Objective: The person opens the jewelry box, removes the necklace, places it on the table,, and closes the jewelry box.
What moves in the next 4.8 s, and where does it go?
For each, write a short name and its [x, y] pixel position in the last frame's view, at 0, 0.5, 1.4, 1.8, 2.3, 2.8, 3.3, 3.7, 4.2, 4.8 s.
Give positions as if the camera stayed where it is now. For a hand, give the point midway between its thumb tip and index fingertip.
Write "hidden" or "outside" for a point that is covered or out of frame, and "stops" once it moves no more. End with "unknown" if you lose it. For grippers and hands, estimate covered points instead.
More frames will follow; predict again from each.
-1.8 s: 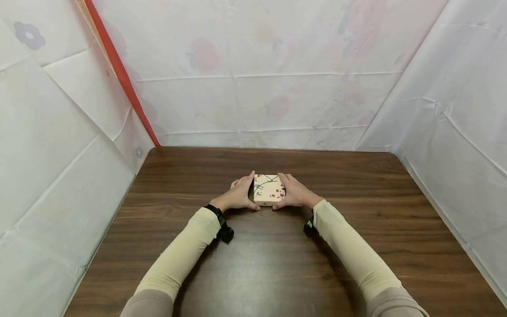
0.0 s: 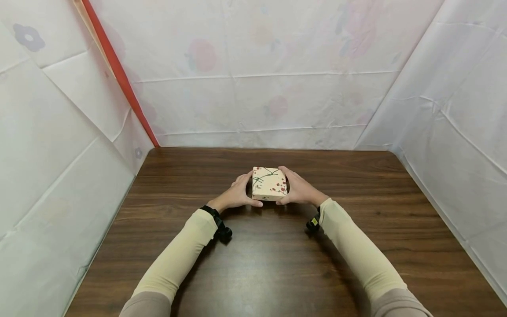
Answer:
cream floral box lid: [269, 182] [270, 182] [269, 180] [267, 178] [267, 177] [267, 175] [269, 173] [273, 171] [281, 168] [297, 168]
cream jewelry box base: hidden hidden hidden hidden [266, 195] [265, 195] [265, 193] [264, 187] [263, 184] [261, 181]
right hand: [270, 184] [271, 184] [268, 181] [267, 179] [267, 179] [267, 176] [269, 174] [273, 172] [282, 170] [298, 170]

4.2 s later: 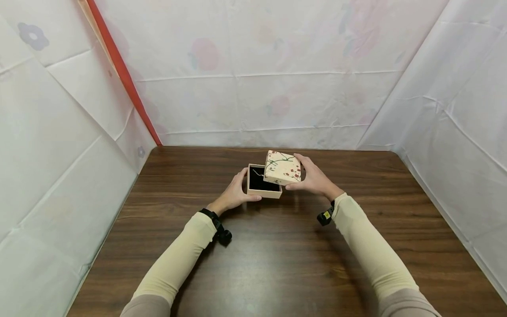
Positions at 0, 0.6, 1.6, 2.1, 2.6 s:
cream floral box lid: [283, 167] [299, 167] [309, 180] stops
right hand: [283, 169] [300, 169] [310, 182] [310, 183] [309, 178]

